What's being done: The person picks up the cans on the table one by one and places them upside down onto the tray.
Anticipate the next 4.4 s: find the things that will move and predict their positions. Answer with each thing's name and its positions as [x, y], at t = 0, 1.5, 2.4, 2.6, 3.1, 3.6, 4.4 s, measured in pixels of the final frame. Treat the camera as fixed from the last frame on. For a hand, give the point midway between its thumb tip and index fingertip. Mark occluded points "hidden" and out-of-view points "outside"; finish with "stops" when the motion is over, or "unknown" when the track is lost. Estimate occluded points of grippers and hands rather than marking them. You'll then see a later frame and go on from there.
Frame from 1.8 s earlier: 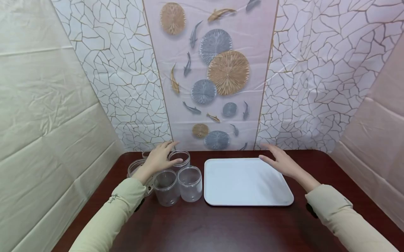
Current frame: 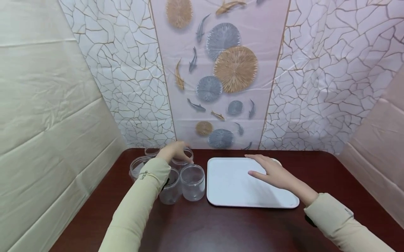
tall clear plastic jar: [184, 160] [183, 149] [182, 136] [183, 136] [186, 134] [190, 135] [206, 135]
left hand: [196, 154] [194, 141] [184, 127] [182, 127] [179, 128] [181, 129] [193, 130]
right hand: [250, 163] [252, 153] [260, 142] [261, 140] [262, 138] [256, 138] [254, 134]

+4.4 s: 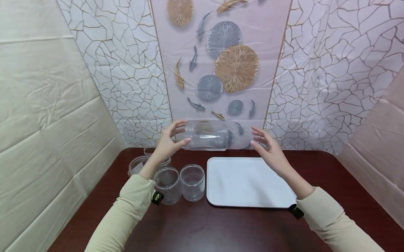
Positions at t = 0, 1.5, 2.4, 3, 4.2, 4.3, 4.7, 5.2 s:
tall clear plastic jar: [206, 135] [229, 141] [239, 143] [246, 141] [254, 143] [255, 143] [258, 141] [261, 140]
left hand: [194, 130] [214, 137] [224, 142] [234, 163] [227, 184] [226, 185] [224, 186] [220, 188]
right hand: [255, 134] [252, 132] [260, 132] [264, 129] stops

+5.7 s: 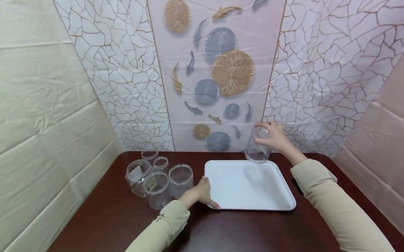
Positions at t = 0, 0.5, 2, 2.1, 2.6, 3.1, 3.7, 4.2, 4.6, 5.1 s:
tall clear plastic jar: [259, 144] [263, 147] [266, 155] [266, 155] [266, 157] stops
right hand: [259, 132] [261, 134] [265, 142] [264, 143] [264, 145] [265, 145] [265, 147] [265, 148] [264, 149] [261, 146]

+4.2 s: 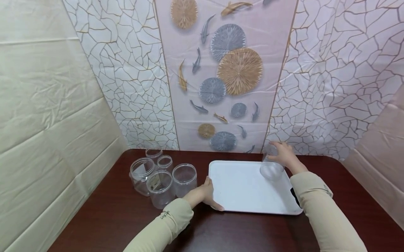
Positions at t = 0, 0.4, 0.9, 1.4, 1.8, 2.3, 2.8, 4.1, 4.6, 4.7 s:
left hand: [221, 192] [221, 192] [223, 194] [222, 194] [226, 187] [221, 178] [212, 171] [201, 170] stops
right hand: [272, 149] [270, 150] [268, 147] [262, 140] [260, 136] [261, 139] [267, 145] [265, 158] stops

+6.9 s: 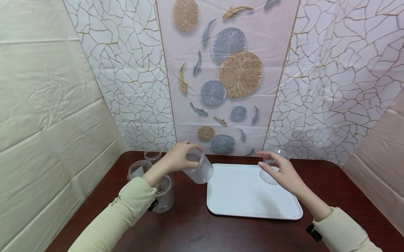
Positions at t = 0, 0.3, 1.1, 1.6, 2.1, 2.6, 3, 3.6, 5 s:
wide clear plastic jar: [198, 165] [201, 158] [212, 136] [221, 133] [227, 133] [230, 132] [233, 133] [234, 136] [244, 145]
left hand: [205, 158] [205, 150] [202, 127] [206, 124] [209, 123] [211, 122] [214, 124] [216, 126] [221, 146]
right hand: [261, 158] [262, 155] [260, 149] [259, 141] [257, 129] [255, 125] [255, 125] [255, 125] [260, 131]

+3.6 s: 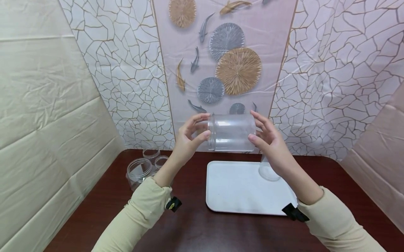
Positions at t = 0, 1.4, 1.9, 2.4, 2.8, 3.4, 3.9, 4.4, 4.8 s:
wide clear plastic jar: [232, 133] [242, 142] [248, 145] [255, 147] [259, 150] [264, 155] [267, 157] stops
left hand: [214, 124] [219, 143] [219, 152] [221, 160] [220, 163] [223, 173] [219, 181] [216, 187] [216, 189]
right hand: [253, 123] [259, 128] [260, 130] [262, 134] [264, 136] [267, 142] [269, 143] [268, 145] [268, 146]

